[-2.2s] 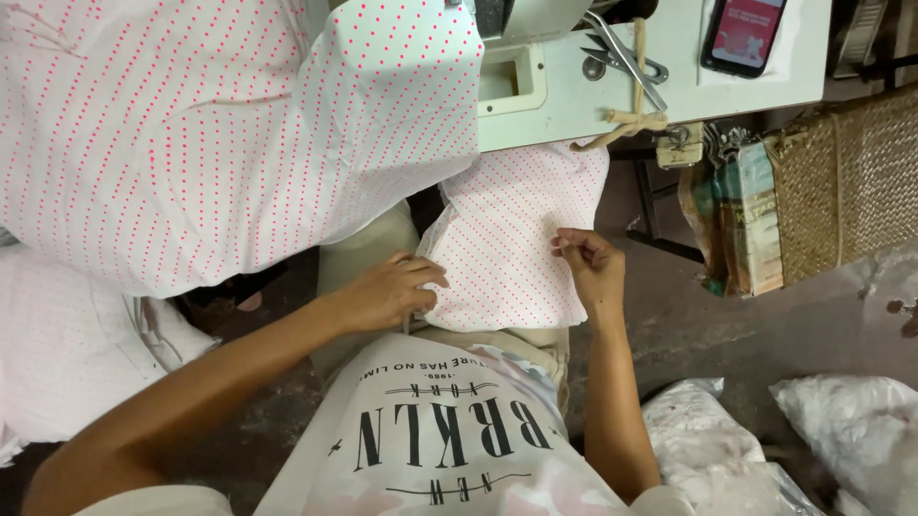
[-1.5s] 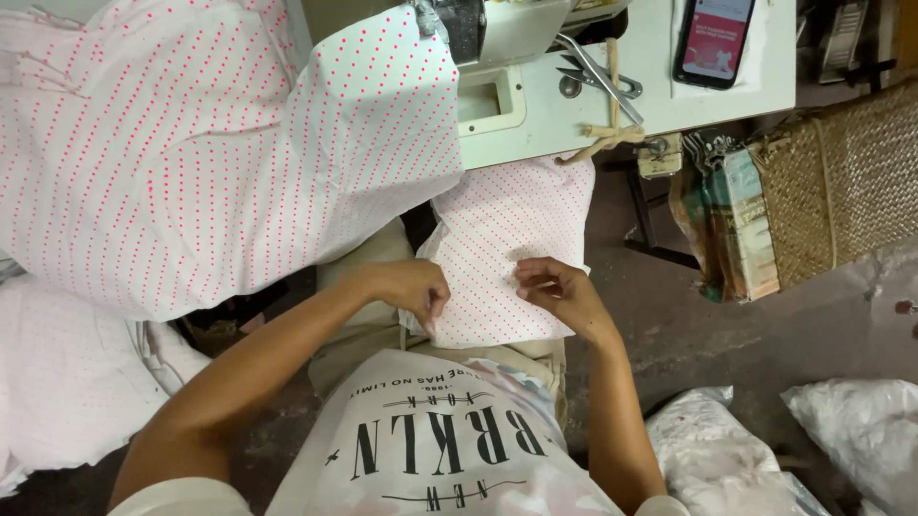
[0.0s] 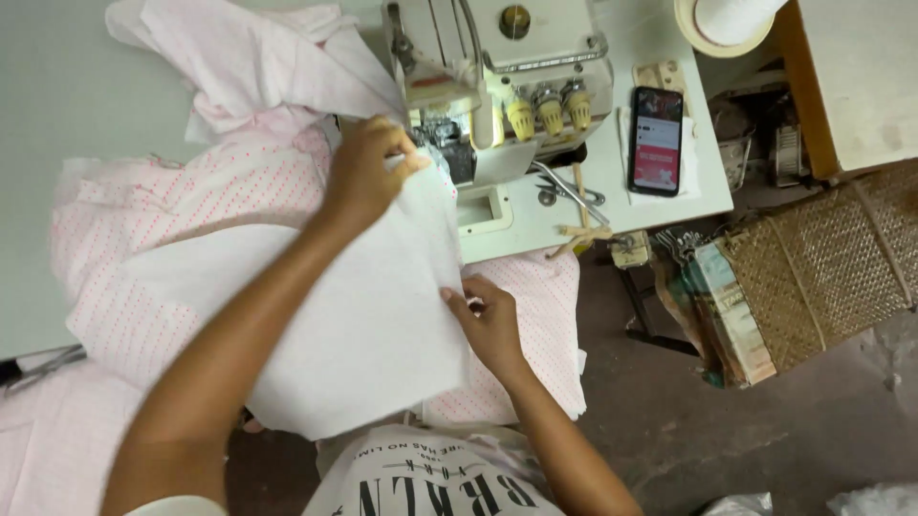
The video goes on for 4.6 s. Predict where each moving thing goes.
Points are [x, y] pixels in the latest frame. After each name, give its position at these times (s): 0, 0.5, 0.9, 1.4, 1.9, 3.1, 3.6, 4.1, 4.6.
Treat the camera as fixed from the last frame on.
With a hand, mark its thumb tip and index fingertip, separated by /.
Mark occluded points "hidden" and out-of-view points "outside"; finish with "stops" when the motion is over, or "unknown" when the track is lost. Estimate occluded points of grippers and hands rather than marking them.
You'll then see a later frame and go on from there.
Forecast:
pink-dotted white fabric panel: [340, 276] [339, 286] [339, 297] [284, 380] hidden hidden hidden hidden hidden
pink-dotted white fabric panel: [359, 315] [381, 282] [340, 397] [267, 435] [390, 249] [341, 218] [308, 195] [263, 174] [254, 57]
left hand: [424, 160]/[411, 156] [415, 189]/[412, 187] [192, 283]/[190, 285] [76, 390]/[85, 392] [407, 159]/[399, 141] [241, 218]/[205, 165] [408, 157]/[392, 112] [346, 106]/[310, 79] [250, 64]/[252, 128]
right hand: [444, 292]/[446, 291] [439, 271]/[436, 267] [491, 365]/[489, 355] [460, 425]/[478, 416] [453, 254]/[469, 223] [441, 235]/[442, 239] [445, 220]/[446, 235] [450, 198]/[457, 231] [513, 400]/[504, 379]

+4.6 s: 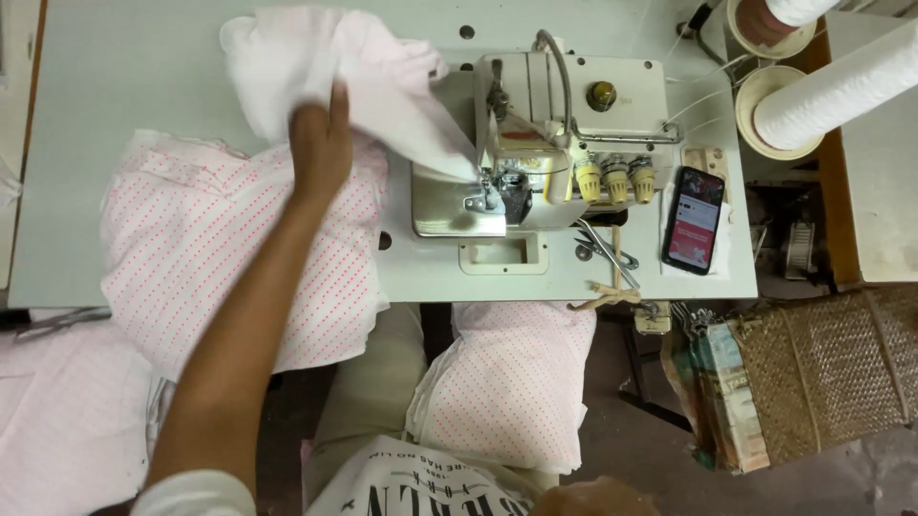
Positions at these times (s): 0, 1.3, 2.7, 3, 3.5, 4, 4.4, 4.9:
pink-dotted white fabric panel: [215, 251] [165, 301] [406, 301] [406, 301] [406, 301] [406, 301] [416, 313] [427, 328]
pink-dotted white fabric panel: [505, 387] [505, 387] [505, 387] [519, 370] [610, 364] outside [418, 330] [454, 343]
left hand: [342, 86]/[327, 142] [65, 299]/[60, 298] [426, 440]/[427, 437] [460, 412]/[462, 407] [583, 343]/[574, 331] [353, 375]/[340, 370] [476, 214]/[463, 211] [446, 243]/[452, 244]
right hand: [586, 466]/[569, 441] [234, 379]/[225, 370] [535, 380]/[532, 372] [530, 393]/[524, 386] [653, 386]/[657, 373] outside [475, 316]/[479, 312] [469, 349]/[471, 344]

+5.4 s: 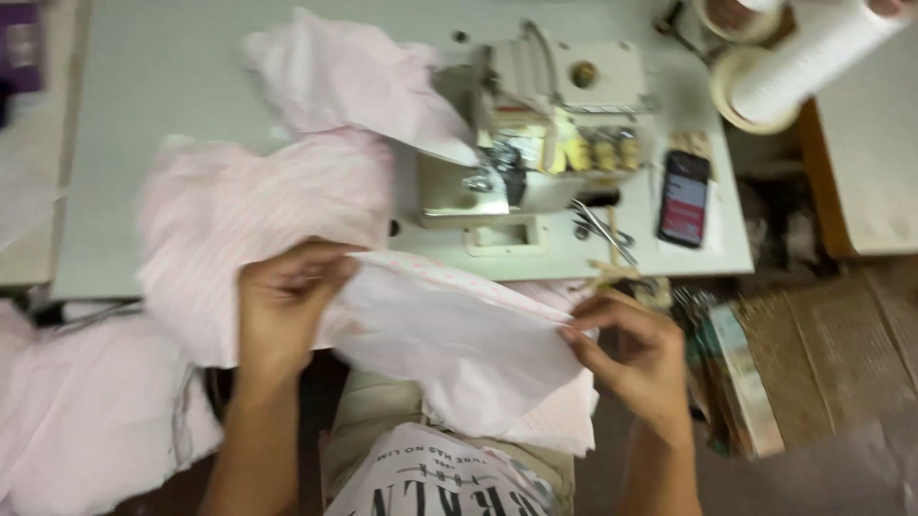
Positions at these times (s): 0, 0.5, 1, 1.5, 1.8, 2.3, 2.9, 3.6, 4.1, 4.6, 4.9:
pink-dotted white fabric panel: [452, 280] [415, 328] hidden hidden hidden hidden hidden hidden hidden hidden hidden
pink-dotted white fabric panel: [452, 344] [390, 352] [443, 245] [472, 255] [440, 235] [378, 207] [354, 164] [341, 72] [358, 87] stops
pink-dotted white fabric panel: [251, 222] [251, 222] [251, 222] [251, 222] [251, 222] [251, 222] [251, 222] [251, 222] [251, 222] [253, 240] [217, 259]
left hand: [357, 264]/[356, 252] [263, 263]/[267, 263] [466, 172]/[466, 150] [482, 197]/[486, 181] [435, 177]/[407, 136] [475, 211]/[464, 168] [435, 117]/[415, 82] [375, 77]/[368, 102] [375, 207]/[372, 199] [349, 209]/[350, 201] [152, 188]/[150, 210]
right hand: [562, 335]/[567, 331] [544, 416]/[569, 398] [484, 254]/[503, 238] [511, 246]/[509, 246] [484, 232]/[483, 237] [484, 268]/[484, 270] [494, 199]/[509, 237] [543, 288]/[543, 318] [497, 290]/[496, 315] [363, 263]/[375, 210] [257, 331]/[258, 335]

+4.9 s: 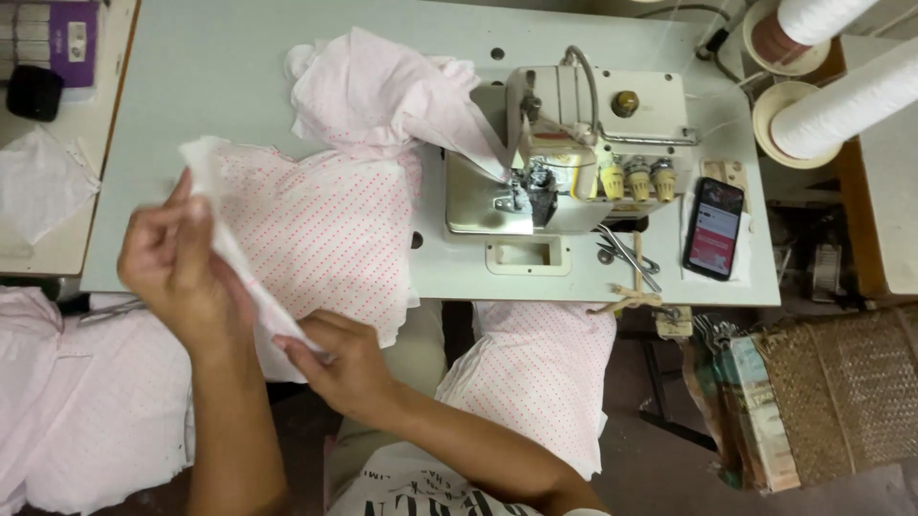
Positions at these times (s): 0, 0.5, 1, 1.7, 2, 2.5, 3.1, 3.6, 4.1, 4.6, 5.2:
pink-dotted white fabric panel: [251, 272] [418, 290] [399, 288] [410, 284] [410, 284] [410, 284] hidden hidden [484, 310] [442, 337] hidden
pink-dotted white fabric panel: [534, 376] [534, 376] [534, 376] [537, 376] [547, 376] [559, 453] [467, 289] [501, 313] [495, 351] [447, 358] [467, 264]
left hand: [194, 200]/[190, 221] [485, 216]/[491, 193] [489, 296]/[499, 277] [466, 412]/[472, 415] [551, 338]/[542, 333] [462, 389]/[462, 392] [506, 205]/[489, 183] [474, 279]/[481, 271] [404, 282]/[403, 267] [332, 256]/[336, 264] [515, 219]/[512, 214]
right hand: [281, 342]/[282, 346] [494, 325]/[489, 324] [544, 345]/[547, 336] [553, 393]/[550, 385] [571, 409]/[578, 394] outside [518, 291]/[520, 283] [521, 363]/[520, 355] [587, 367]/[589, 364] [557, 432]/[581, 409] [497, 264]/[500, 266]

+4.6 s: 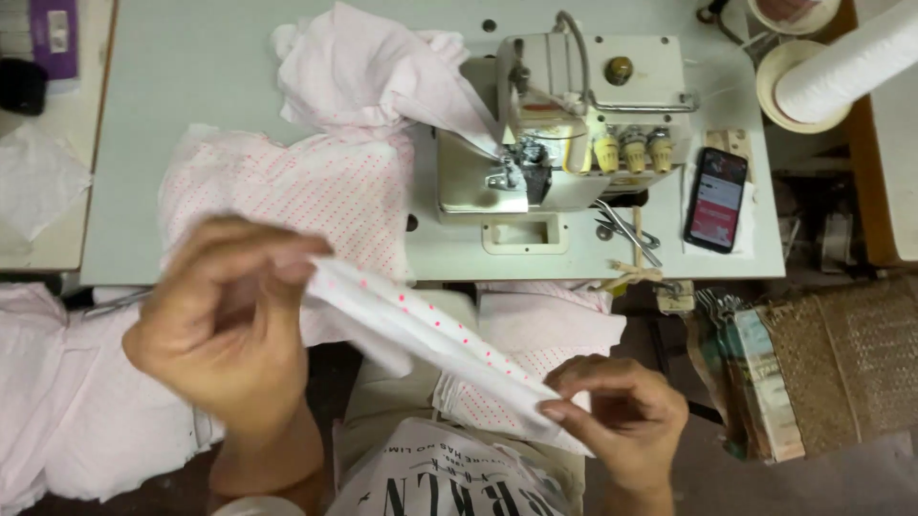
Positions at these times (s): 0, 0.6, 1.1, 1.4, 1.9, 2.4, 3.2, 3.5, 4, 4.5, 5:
pink-dotted white fabric panel: [423, 337] [455, 248] [483, 252] [462, 231] [386, 205] [379, 162] [359, 50] [384, 64] stops
pink-dotted white fabric panel: [294, 193] [294, 193] [294, 193] [294, 193] [294, 193] [294, 193] [294, 193] [294, 193] [274, 229] [267, 234] [189, 280]
left hand: [301, 237]/[306, 246] [506, 197]/[503, 192] [500, 191]/[504, 167] [463, 183]/[432, 141] [492, 211]/[492, 165] [468, 115]/[458, 72] [411, 53]/[393, 69] [394, 125]/[373, 104] [398, 193]/[384, 193] [385, 179]/[379, 180] [109, 213]/[119, 246]
right hand: [547, 409]/[570, 385] [491, 244]/[495, 246] [527, 258]/[532, 252] [504, 242]/[507, 241] [503, 267]/[502, 272] [511, 200]/[518, 236] [551, 276]/[542, 305] [529, 284]/[523, 311] [399, 266]/[405, 228] [391, 240]/[416, 184] [246, 345]/[265, 365]

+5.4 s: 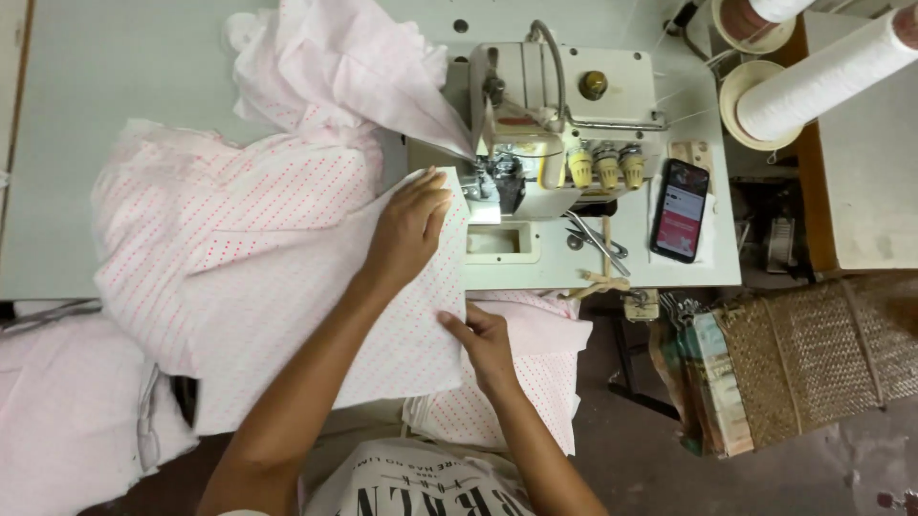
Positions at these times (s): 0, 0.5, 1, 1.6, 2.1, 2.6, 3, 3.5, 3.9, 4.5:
pink-dotted white fabric panel: [344, 315] [365, 279] [374, 274] [374, 274] [374, 274] [374, 274] [390, 277] [416, 282] [442, 288] [482, 306]
pink-dotted white fabric panel: [531, 370] [531, 370] [531, 370] [529, 367] [655, 344] [740, 475] [463, 296] [476, 308] [528, 458] [481, 387]
left hand: [447, 202]/[452, 195] [475, 230]/[477, 194] [442, 422]/[435, 422] [491, 334]/[483, 344] [591, 313]/[606, 298] [406, 274]/[400, 275] [474, 191]/[464, 179] [468, 230]/[458, 220] [347, 248]/[343, 242] [381, 282]/[389, 275]
right hand: [435, 317]/[435, 309] [533, 324]/[530, 320] [520, 347]/[517, 309] [557, 388]/[546, 379] [662, 382]/[686, 368] [510, 501]/[526, 482] [490, 299]/[491, 291] [472, 313]/[473, 310] [568, 367]/[559, 362] [586, 372]/[593, 368]

